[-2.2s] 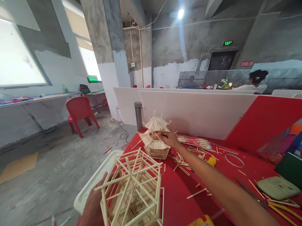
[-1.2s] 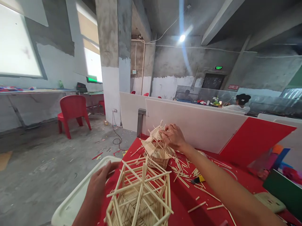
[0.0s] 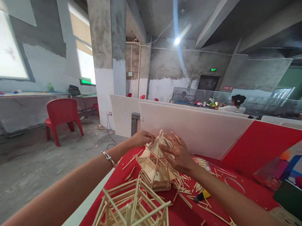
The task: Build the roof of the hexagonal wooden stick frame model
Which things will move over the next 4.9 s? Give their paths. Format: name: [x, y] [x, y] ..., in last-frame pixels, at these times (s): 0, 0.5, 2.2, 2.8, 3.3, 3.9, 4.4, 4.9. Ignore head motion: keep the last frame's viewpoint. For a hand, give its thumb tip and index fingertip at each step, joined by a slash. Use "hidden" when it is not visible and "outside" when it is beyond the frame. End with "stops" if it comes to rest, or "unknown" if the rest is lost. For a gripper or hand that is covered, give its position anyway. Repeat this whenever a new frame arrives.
wooden stick pagoda model: [157, 163] [159, 161] [168, 165] stops
left hand: [154, 141]/[156, 144] [156, 141]/[157, 143] [242, 220]/[217, 203] outside outside/[191, 220] outside unknown
right hand: [166, 154]/[159, 147] [165, 152]/[159, 145] [200, 175]/[201, 178] [202, 186]/[200, 180] [185, 176]/[186, 172] [189, 183]/[190, 181] outside outside

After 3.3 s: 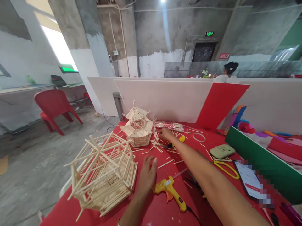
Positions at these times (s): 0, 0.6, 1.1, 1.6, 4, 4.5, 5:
wooden stick pagoda model: [138, 126] [138, 126] [138, 126] [138, 126] [144, 120] [148, 113] [152, 106]
long wooden stick: hidden hidden [101, 157] [81, 154] [88, 147] [90, 143] [88, 144]
left hand: [155, 159]/[155, 157] [164, 167]/[165, 162] [58, 154]/[66, 147] [62, 136]/[73, 135] [72, 121]/[73, 121] [73, 122]/[72, 120] [73, 123]/[68, 120]
right hand: [159, 137]/[160, 134] [160, 140]/[162, 139] [131, 157]/[135, 158] [98, 171]/[102, 177] [139, 107]/[141, 107] unknown

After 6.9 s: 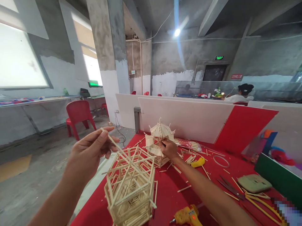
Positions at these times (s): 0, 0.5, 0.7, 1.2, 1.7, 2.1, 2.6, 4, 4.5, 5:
wooden stick pagoda model: [159, 143] [160, 146] [165, 143] [165, 143] [165, 143] [165, 143] [165, 143] [162, 137] [168, 138] [173, 139]
long wooden stick: [124, 153] [127, 149] [141, 148] [164, 209] [173, 198] [179, 191] [184, 185] [171, 186] stops
short wooden stick: hidden hidden hidden hidden hidden hidden [173, 215] hidden hidden [170, 208]
left hand: [111, 131]/[113, 129] [122, 149]/[128, 137] [143, 155]/[146, 143] [188, 217]/[194, 213] [186, 195]/[193, 193] [184, 188]/[187, 180] [178, 222]/[184, 215] unknown
right hand: [160, 142]/[160, 145] [163, 144]/[160, 145] [148, 178]/[143, 166] [181, 190]/[173, 183] [193, 180]/[193, 176] [186, 180]/[186, 176] [177, 174]/[173, 173] [162, 128]/[162, 128] [166, 128]/[169, 132] [172, 128]/[175, 131]

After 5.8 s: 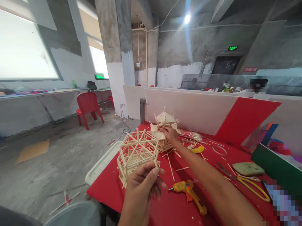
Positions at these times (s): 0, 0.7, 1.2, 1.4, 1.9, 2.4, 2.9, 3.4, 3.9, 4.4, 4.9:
black and yellow pliers: [228, 200] [228, 200] [228, 200] [228, 200] [228, 200] [228, 200] [228, 200] [228, 200] [230, 199] [231, 205] [235, 204]
short wooden stick: [156, 164] [157, 168] [154, 152] [153, 151] [154, 150] [153, 149] [155, 150] [161, 151] [198, 185] [197, 180] [202, 175]
left hand: [160, 167]/[157, 165] [160, 172]/[161, 168] [152, 155]/[150, 140] [150, 154]/[149, 139] [151, 153]/[150, 138] [151, 152]/[150, 139] [152, 152]/[150, 140] [159, 152]/[161, 151] [201, 190]/[199, 186] [200, 182]/[196, 181] [206, 177]/[203, 178]
right hand: [162, 129]/[163, 129] [159, 170]/[155, 172] [155, 151]/[152, 151] [155, 151]/[152, 151] [155, 151]/[152, 152] [156, 151]/[151, 151] [160, 154]/[154, 148] [178, 172]/[170, 165] [241, 223]/[237, 197] outside/[242, 206] [242, 224]/[230, 217]

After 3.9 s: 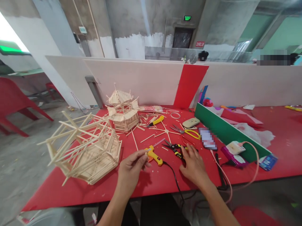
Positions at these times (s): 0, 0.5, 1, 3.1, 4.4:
black and yellow pliers: [178, 151] [179, 154] [178, 152] hidden [185, 158]
short wooden stick: [147, 153] [148, 148] [150, 143] [153, 132] [137, 140]
left hand: [147, 156]/[148, 153] [149, 150]/[149, 149] [153, 143]/[153, 144] [156, 134]/[154, 141] [141, 140]/[138, 141]
right hand: [183, 163]/[182, 147] [188, 162]/[185, 152] [179, 165]/[173, 164] unknown

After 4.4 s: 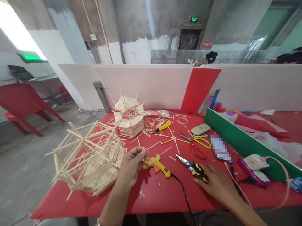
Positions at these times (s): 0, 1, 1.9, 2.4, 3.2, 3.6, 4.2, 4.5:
black and yellow pliers: [195, 169] [203, 176] stops
short wooden stick: [144, 151] [128, 165] [131, 195] [136, 191] [137, 193] [135, 195] [134, 195] [136, 192]
medium wooden stick: [154, 145] [151, 146] [130, 182] [135, 186] [140, 188] [143, 177] [142, 177] [143, 175]
left hand: [148, 151]/[145, 151] [130, 168]/[129, 164] [135, 199]/[135, 196] [136, 193]/[139, 193] [135, 194]/[139, 194] [136, 202]/[138, 194] [137, 199]/[140, 195] [140, 194]/[142, 196]
right hand: [197, 176]/[199, 166] [147, 147]/[146, 148] [127, 186]/[129, 184] [134, 190]/[133, 188] [138, 194]/[138, 196] [136, 187]/[138, 195] [135, 189]/[137, 196] [136, 187]/[140, 196]

